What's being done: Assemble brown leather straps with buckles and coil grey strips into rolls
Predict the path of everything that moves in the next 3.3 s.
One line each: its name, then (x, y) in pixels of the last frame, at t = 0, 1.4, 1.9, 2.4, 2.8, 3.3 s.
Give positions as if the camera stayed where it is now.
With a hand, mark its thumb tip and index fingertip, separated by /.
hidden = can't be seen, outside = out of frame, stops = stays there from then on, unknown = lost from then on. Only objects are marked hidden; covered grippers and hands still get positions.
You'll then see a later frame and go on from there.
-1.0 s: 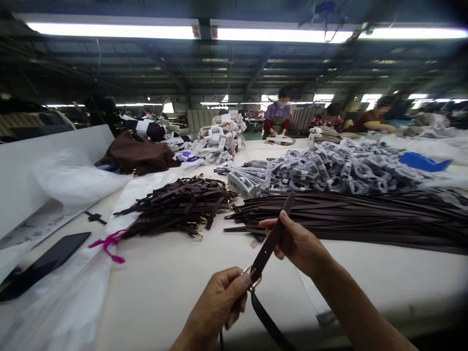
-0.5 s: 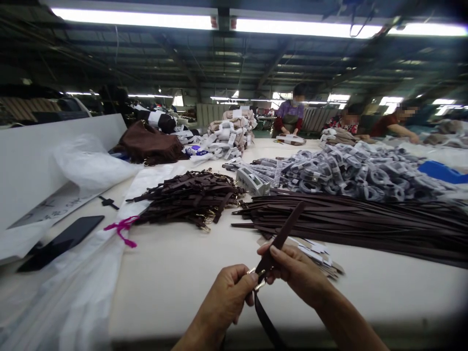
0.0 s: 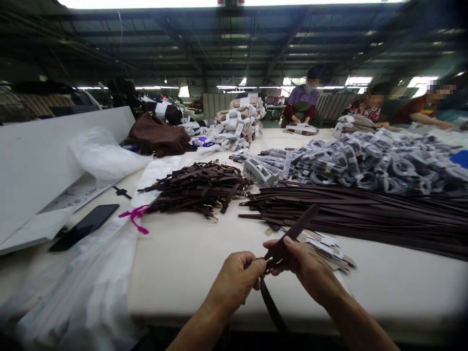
brown leather strap with buckle: (269, 262) (244, 255) (253, 260) (263, 264) (261, 278) (252, 280)
left hand: (266, 259)/(261, 276) (234, 256)/(217, 242) unknown
right hand: (285, 238)/(265, 246) (247, 244)/(246, 246) unknown

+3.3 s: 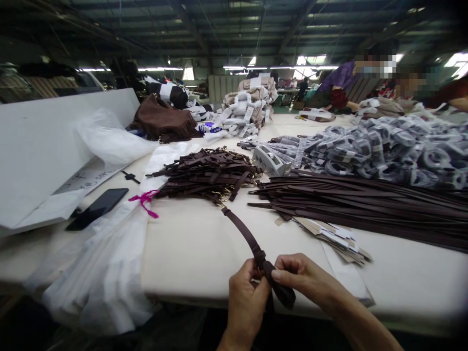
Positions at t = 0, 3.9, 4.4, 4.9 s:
brown leather strap with buckle: (266, 269) hidden hidden (237, 269)
translucent plastic sleeve: hidden (201, 302) (198, 321) (194, 345)
left hand: (271, 269)/(269, 267) (213, 293)/(213, 290) unknown

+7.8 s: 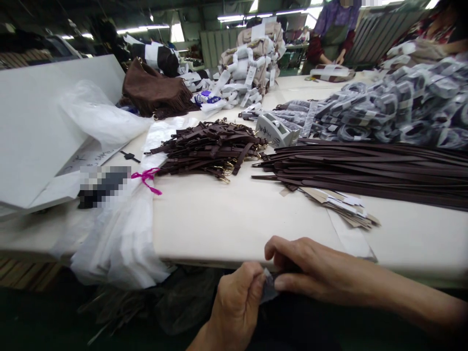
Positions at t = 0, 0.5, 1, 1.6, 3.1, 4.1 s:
brown leather strap with buckle: (273, 282) (272, 281) (261, 277) (261, 283) (241, 289) (233, 246)
translucent plastic sleeve: (267, 288) (258, 283) (243, 277) (230, 293) (235, 291) (200, 267)
left hand: (260, 277)/(267, 284) (254, 273)/(258, 282) (254, 293)/(249, 271) (268, 292)/(262, 289) (251, 309)/(239, 302) (236, 283)/(217, 282)
right hand: (283, 282)/(278, 274) (283, 286)/(281, 280) (274, 277)/(279, 280) (265, 285)/(267, 287) (247, 295)/(257, 302) (242, 253)/(250, 240)

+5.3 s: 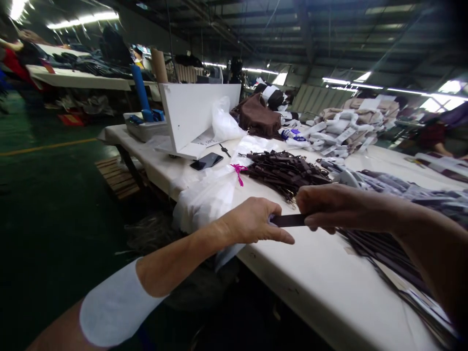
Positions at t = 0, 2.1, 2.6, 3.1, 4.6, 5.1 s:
brown leather strap with buckle: (289, 220) (291, 247) (308, 214) (369, 231) (273, 227) (312, 185)
translucent plastic sleeve: (238, 246) (291, 247) (308, 214) (369, 231) (275, 221) (312, 185)
left hand: (291, 237)/(269, 229) (319, 179)/(288, 213) (389, 127)/(406, 124) (355, 266)/(320, 276) unknown
right hand: (316, 218)/(320, 216) (302, 166)/(290, 184) (287, 254)/(271, 249) (396, 214)/(386, 221) (299, 193)/(294, 207) unknown

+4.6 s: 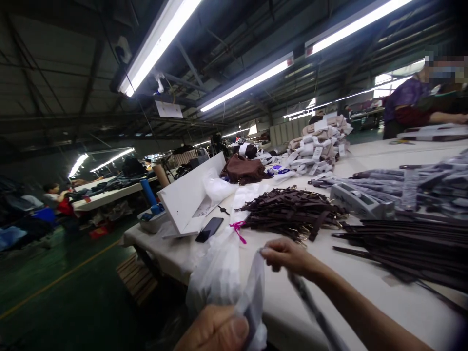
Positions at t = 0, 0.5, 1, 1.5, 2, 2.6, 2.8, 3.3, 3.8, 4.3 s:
brown leather strap with buckle: (254, 297) (247, 256) (302, 297) (256, 299) (251, 277) (286, 316) (288, 327) (313, 317) (344, 317) (338, 307)
translucent plastic sleeve: (254, 291) (247, 256) (302, 297) (256, 299) (251, 277) (286, 316) (288, 327) (313, 317) (344, 317) (338, 307)

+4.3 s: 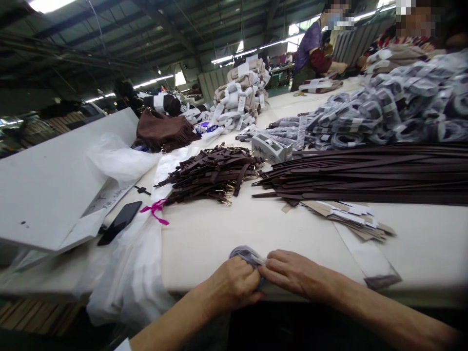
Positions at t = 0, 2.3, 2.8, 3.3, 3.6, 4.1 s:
brown leather strap with buckle: (248, 259) hidden (230, 244) (224, 245) (233, 247) (237, 247)
translucent plastic sleeve: (248, 259) hidden (230, 244) (224, 245) (233, 247) (237, 247)
tan cardboard strip: hidden (314, 206) (294, 239) (256, 264) (259, 270) (271, 268)
right hand: (271, 279)/(263, 277) (326, 202)/(324, 209) (325, 250)/(317, 245) (297, 292)/(274, 285) (296, 294)/(276, 290) (314, 296)/(290, 288)

